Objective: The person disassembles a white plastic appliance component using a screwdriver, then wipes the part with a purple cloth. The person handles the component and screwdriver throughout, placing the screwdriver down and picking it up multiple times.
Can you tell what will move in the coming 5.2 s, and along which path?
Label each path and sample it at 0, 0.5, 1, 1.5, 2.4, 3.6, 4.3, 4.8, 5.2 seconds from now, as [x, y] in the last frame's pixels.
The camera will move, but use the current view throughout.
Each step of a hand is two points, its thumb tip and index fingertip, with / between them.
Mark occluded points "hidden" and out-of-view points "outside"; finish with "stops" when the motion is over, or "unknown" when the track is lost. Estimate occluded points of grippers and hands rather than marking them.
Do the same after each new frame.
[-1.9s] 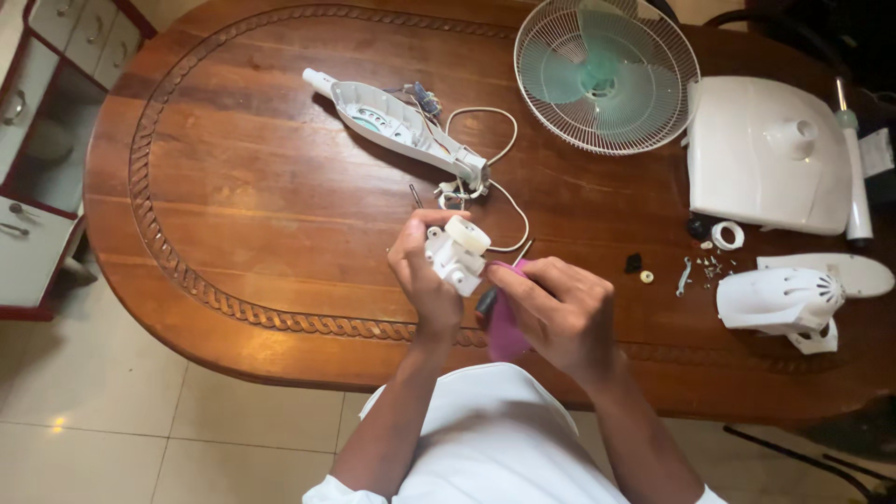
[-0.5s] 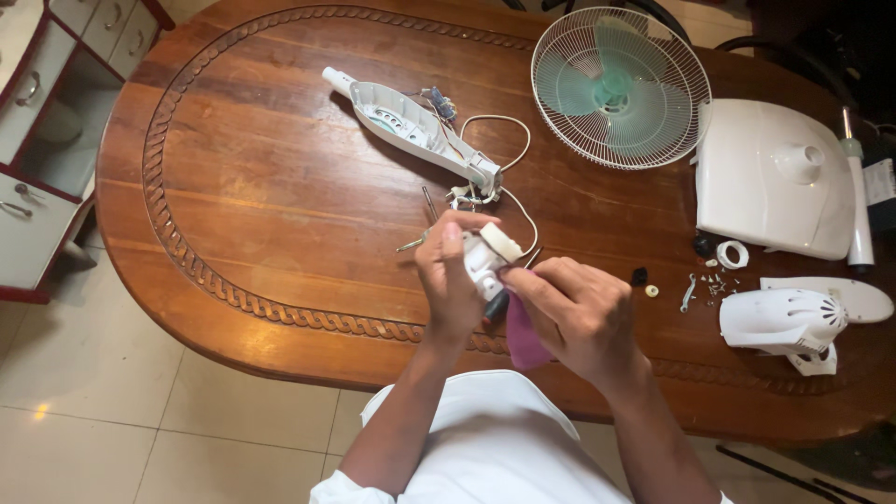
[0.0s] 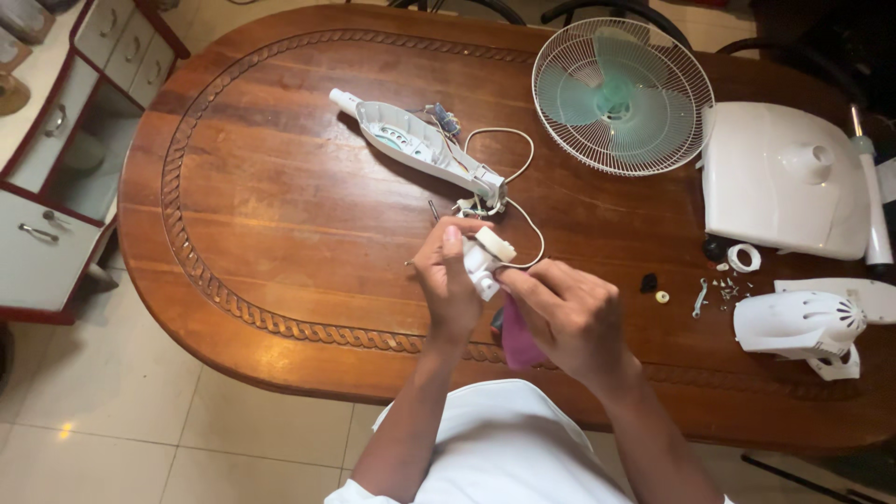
white plastic fan gearbox: [484, 262] [479, 266] [477, 270] [472, 263] [473, 262] [476, 284] [483, 285] stops
purple cloth: [518, 337] [520, 346] [520, 340] [514, 333] [514, 345] [498, 368] [512, 365] stops
left hand: [449, 228]/[485, 230] [447, 232]/[481, 236] [442, 236]/[477, 241] [438, 233]/[470, 235] [443, 235]/[474, 241] [453, 249]/[484, 250] [454, 253]/[491, 259] stops
right hand: [511, 291]/[504, 274] [509, 296]/[503, 277] [508, 296]/[504, 275] [498, 288]/[493, 270] [498, 286]/[495, 275] [498, 314]/[499, 301] [505, 313]/[504, 300] stops

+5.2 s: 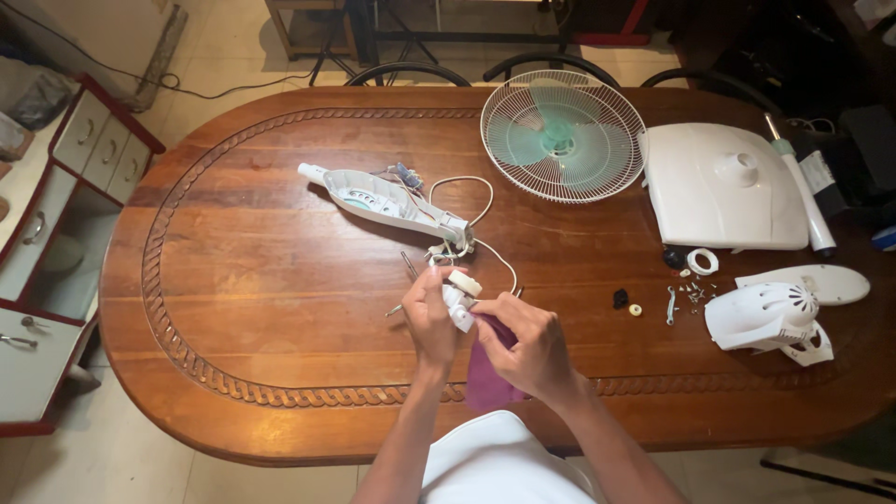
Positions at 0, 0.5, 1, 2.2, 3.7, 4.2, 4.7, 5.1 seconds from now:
white plastic fan gearbox: [461, 298] [467, 300] [462, 301] [452, 277] [456, 285] [464, 283] [458, 290] [434, 291]
purple cloth: [489, 370] [489, 366] [495, 364] [476, 347] [479, 336] [487, 337] [491, 347] [493, 346]
left hand: [431, 270]/[463, 275] [442, 272]/[467, 276] [436, 276]/[459, 273] [426, 254]/[452, 254] [427, 259]/[454, 256] [439, 261]/[462, 259] [430, 262]/[463, 265] [398, 264]/[434, 259]
right hand: [480, 320]/[478, 308] [481, 319]/[480, 306] [488, 323]/[482, 311] [477, 299]/[473, 289] [487, 299]/[479, 287] [493, 302]/[483, 287] [492, 312]/[484, 297] [496, 312]/[486, 296]

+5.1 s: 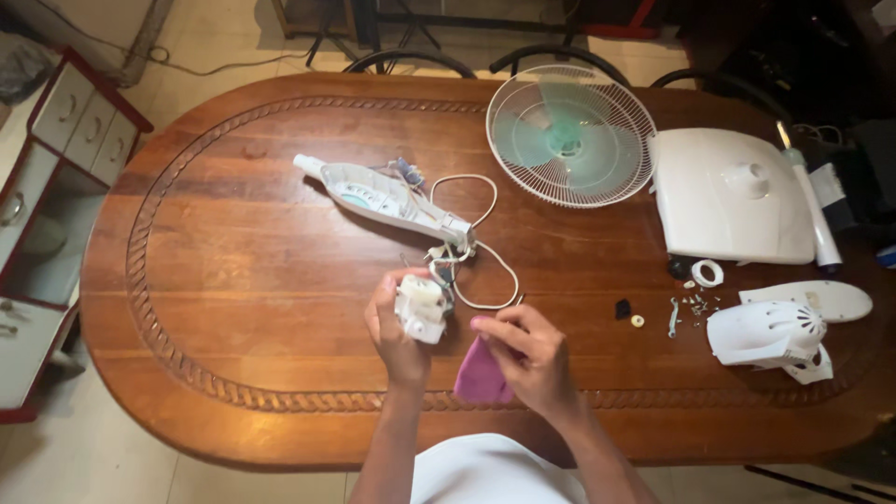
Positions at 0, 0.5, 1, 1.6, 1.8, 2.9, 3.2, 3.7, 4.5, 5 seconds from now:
white plastic fan gearbox: [421, 308] [434, 290] [453, 297] [447, 298] [447, 296] [456, 289] [471, 301] [462, 297] [444, 260] [455, 277]
purple cloth: [482, 371] [484, 369] [491, 365] [479, 373] [488, 378] [485, 362] [498, 358] [492, 367] [482, 354] [504, 374]
left hand: [384, 279]/[423, 274] [429, 277]/[431, 253] [460, 292]/[446, 263] [457, 295]/[443, 266] [453, 287]/[445, 262] [468, 282]/[460, 259] [459, 277]/[464, 259] [444, 268]/[457, 264] [446, 264]/[429, 233] [463, 289]/[449, 253]
right hand: [487, 334]/[477, 319] [509, 321]/[500, 307] [496, 305]/[498, 292] [488, 314]/[492, 303] [496, 316]/[498, 305] [486, 301]/[489, 290] [484, 307]/[483, 294] [475, 313]/[471, 300] [481, 298]/[488, 284] [495, 295]/[497, 289]

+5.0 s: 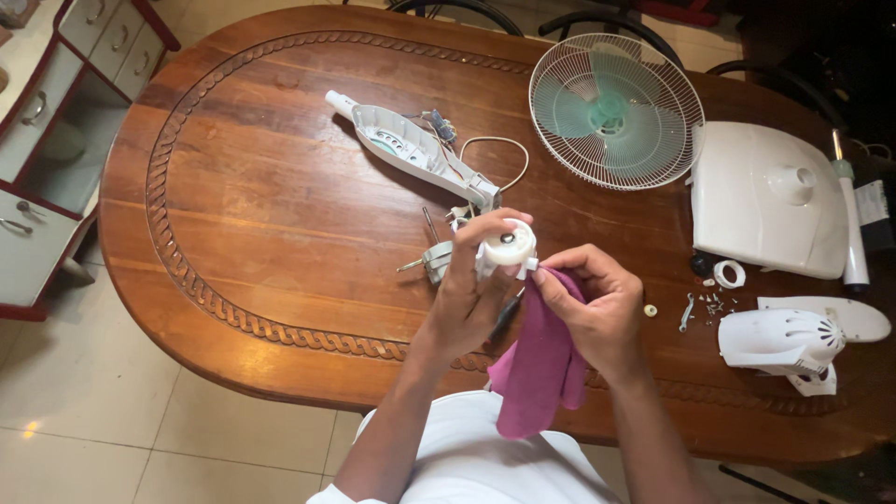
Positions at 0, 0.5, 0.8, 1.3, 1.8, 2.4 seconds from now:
white plastic fan gearbox: [507, 248] [509, 244] [511, 248] [507, 250] [528, 254] [525, 248]
purple cloth: [539, 354] [539, 338] [532, 342] [535, 342] [542, 322] [556, 319]
left hand: [514, 262]/[504, 222] [517, 255]/[511, 223] [518, 259]/[510, 227] [512, 260]/[504, 228] [530, 267]/[528, 232] [530, 260]/[529, 226]
right hand: [542, 273]/[544, 267] [542, 271]/[545, 263] [535, 281]/[539, 272] [535, 281]/[538, 273] [553, 253]/[553, 249] [566, 253]/[568, 245]

